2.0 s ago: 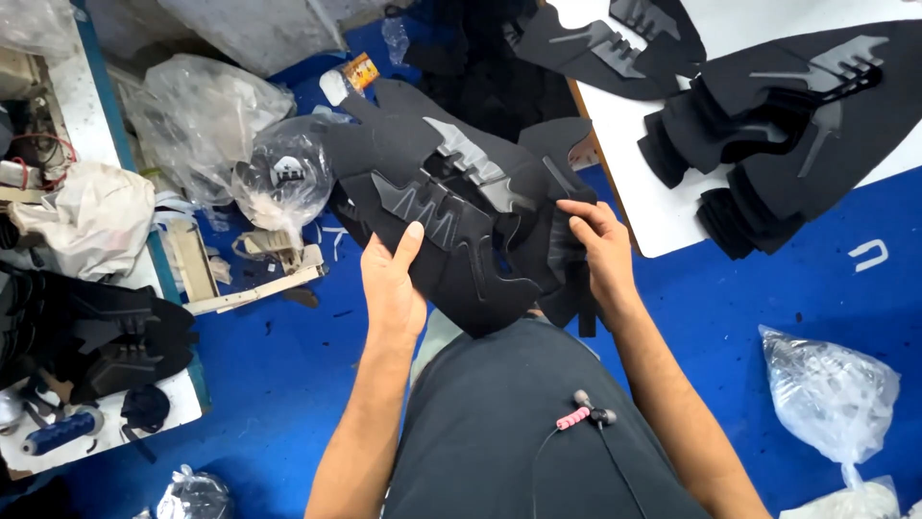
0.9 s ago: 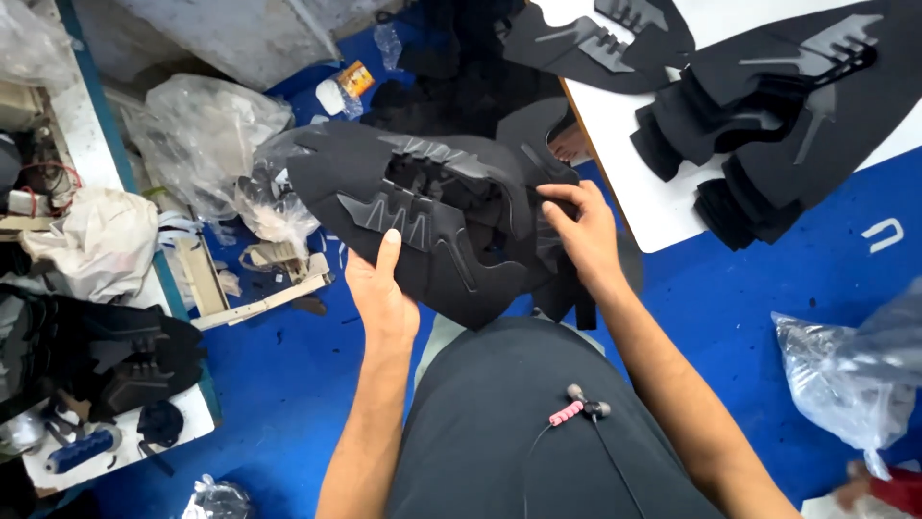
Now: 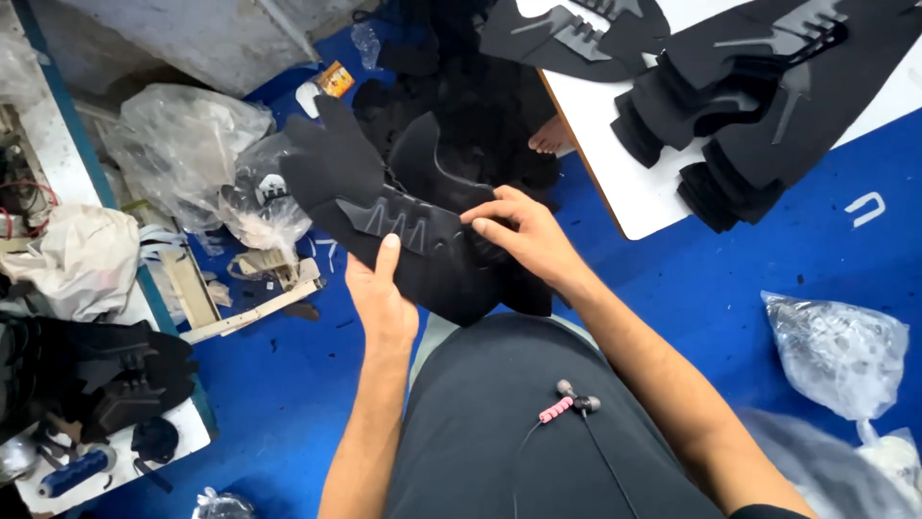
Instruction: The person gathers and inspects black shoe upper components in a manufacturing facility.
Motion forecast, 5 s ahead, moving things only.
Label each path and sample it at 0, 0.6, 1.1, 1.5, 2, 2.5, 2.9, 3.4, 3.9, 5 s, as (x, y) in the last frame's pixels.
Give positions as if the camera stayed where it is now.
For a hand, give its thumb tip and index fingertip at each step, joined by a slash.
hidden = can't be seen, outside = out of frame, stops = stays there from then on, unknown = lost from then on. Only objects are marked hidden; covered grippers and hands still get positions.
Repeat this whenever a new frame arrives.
bunch of black shoe uppers: (403, 223) (407, 225) (411, 226) (415, 227) (414, 226) (413, 226) (412, 225) (411, 226) (412, 224) (421, 229)
single black shoe upper: (521, 267) (551, 255) (550, 256) (555, 258) (554, 255) (555, 255) (555, 254) (556, 255) (555, 254) (557, 263)
left hand: (392, 240)/(373, 212) (432, 247)/(413, 223) (434, 251)/(410, 223) (437, 251)/(414, 222) (431, 250)/(411, 220) (429, 247)/(414, 222) (427, 247)/(411, 220) (436, 249)/(404, 221) (437, 248)/(406, 219) (406, 244)/(412, 227)
right hand: (476, 226)/(467, 220) (471, 245)/(473, 236) (471, 239)/(469, 234) (476, 238)/(474, 235) (473, 233)/(468, 235) (476, 227)/(464, 226) (478, 225)/(466, 226) (472, 230)/(466, 226) (474, 235)/(476, 229) (483, 241)/(487, 238)

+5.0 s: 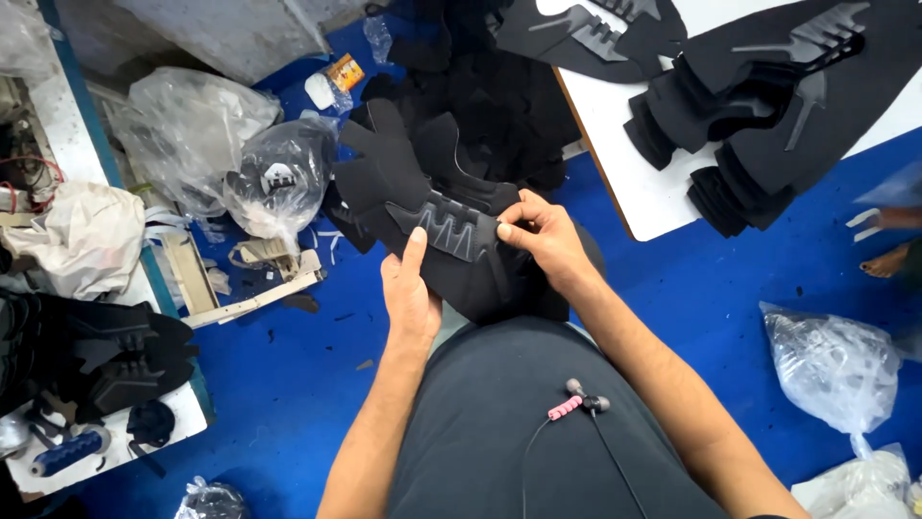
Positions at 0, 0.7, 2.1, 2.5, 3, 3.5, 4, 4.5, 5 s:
bunch of black shoe uppers: (435, 219) (426, 190) (384, 125) (397, 110) hidden hidden hidden hidden hidden
single black shoe upper: (569, 259) (525, 220) (591, 291) (692, 362) (779, 369) (860, 396) outside outside outside
left hand: (420, 233)/(426, 217) (411, 185)/(442, 188) (372, 127)/(369, 100) (383, 117)/(344, 83) (777, 398)/(769, 392) outside/(878, 318) outside outside outside
right hand: (496, 234)/(500, 232) (456, 217)/(464, 211) (617, 305)/(616, 295) (721, 386)/(720, 376) (787, 390)/(790, 379) (856, 407)/(870, 403) outside outside outside

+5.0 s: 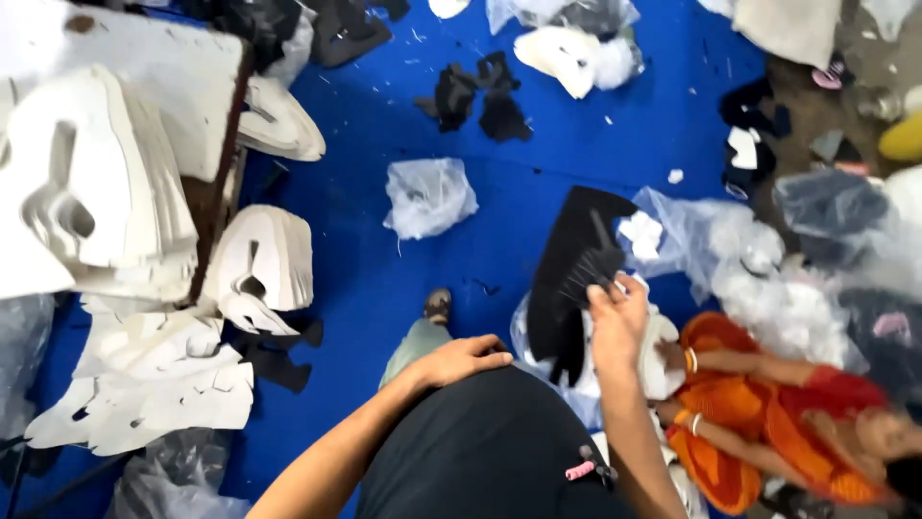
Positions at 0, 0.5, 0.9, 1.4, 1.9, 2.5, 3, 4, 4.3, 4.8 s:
single black shoe upper: (573, 277) (634, 96) outside outside outside outside outside outside outside outside
left hand: (505, 353)/(500, 351) (527, 108)/(522, 133) outside outside outside outside outside outside outside outside
right hand: (593, 291)/(616, 273) (657, 100)/(666, 90) outside outside outside outside outside outside outside outside

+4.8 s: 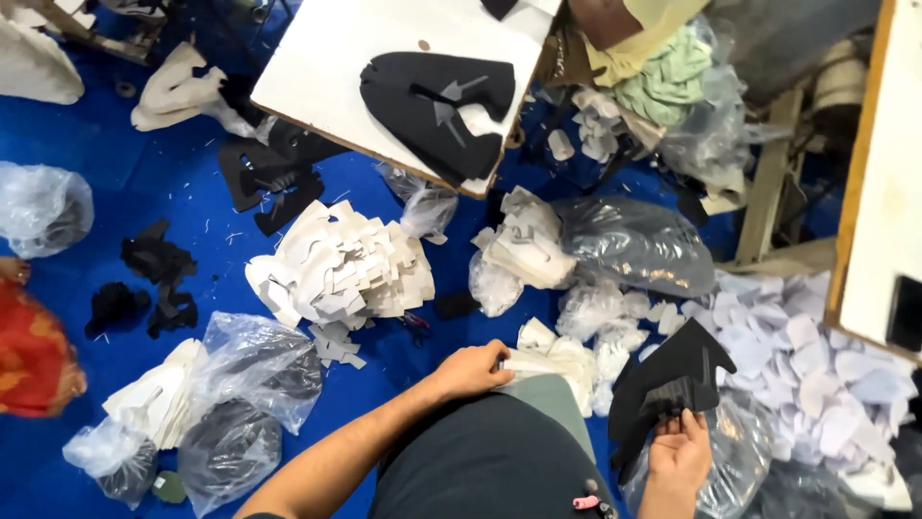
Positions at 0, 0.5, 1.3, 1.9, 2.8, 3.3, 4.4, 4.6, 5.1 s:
single black shoe upper: (663, 389) (697, 228) (678, 168) (667, 177) (669, 146) (674, 146) (671, 155) (672, 157) (669, 162)
flat stack of black shoe uppers: (436, 110) (436, 110) (451, 82) (461, 71) (466, 58) stops
left hand: (512, 374)/(506, 360) (496, 197)/(446, 173) (461, 107)/(419, 59) (464, 104)/(431, 67) (451, 105)/(416, 56) stops
right hand: (687, 412)/(697, 402) (721, 240)/(729, 225) (694, 182)/(702, 171) (685, 188)/(694, 181) (687, 159)/(697, 149) (691, 159)/(697, 148) (690, 168)/(696, 156) (690, 170)/(696, 160) (685, 175)/(694, 167)

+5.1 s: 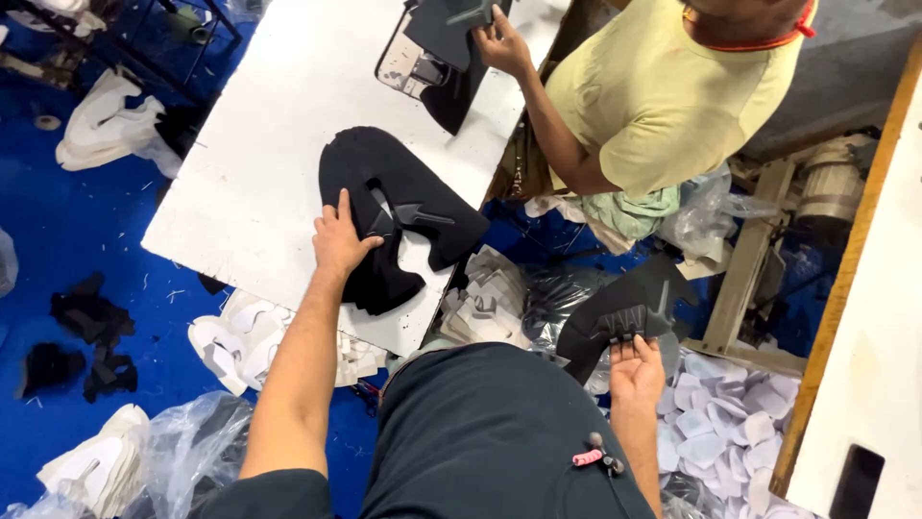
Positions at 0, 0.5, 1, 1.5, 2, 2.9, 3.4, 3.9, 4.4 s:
single black shoe upper: (622, 317) (619, 318) (620, 318) (619, 318) (636, 347) (629, 327) stops
right hand: (637, 339)/(648, 328) (635, 341)/(645, 329) (635, 341)/(645, 330) (633, 340)/(643, 331) (647, 367)/(659, 359) (639, 349)/(651, 340) stops

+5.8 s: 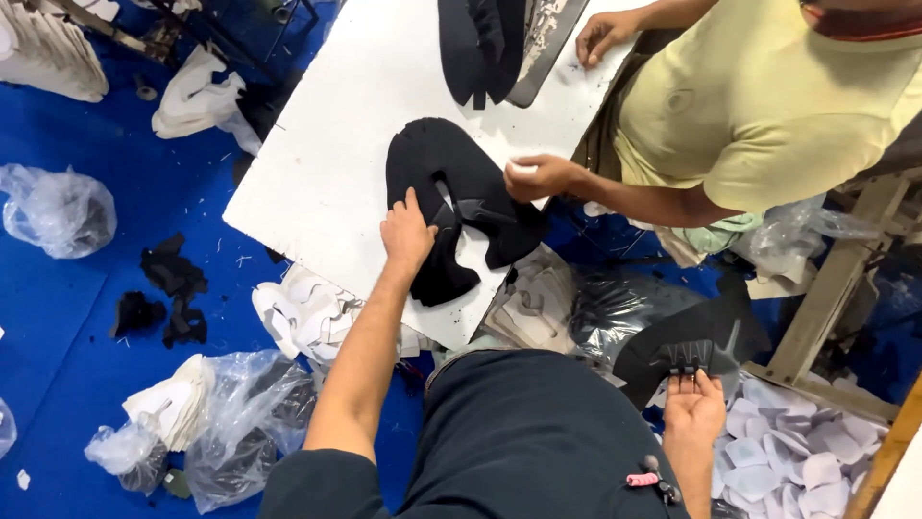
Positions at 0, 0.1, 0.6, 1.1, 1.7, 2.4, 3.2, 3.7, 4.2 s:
single black shoe upper: (686, 346) (688, 345) (674, 332) (615, 255) (554, 280) (562, 261) (565, 272) stops
left hand: (435, 230)/(408, 187) (437, 237)/(411, 192) (465, 254)/(443, 226) (565, 303)/(560, 271) (536, 243)/(553, 231) (593, 313)/(590, 246) (600, 308)/(591, 236) (462, 226)/(416, 178) (484, 133)/(466, 128)
right hand: (700, 373)/(711, 367) (702, 373)/(714, 364) (689, 354)/(702, 340) (627, 266)/(642, 252) (599, 259)/(596, 230) (607, 238)/(598, 222) (602, 256)/(600, 236) (606, 257)/(605, 241) (613, 267)/(615, 250)

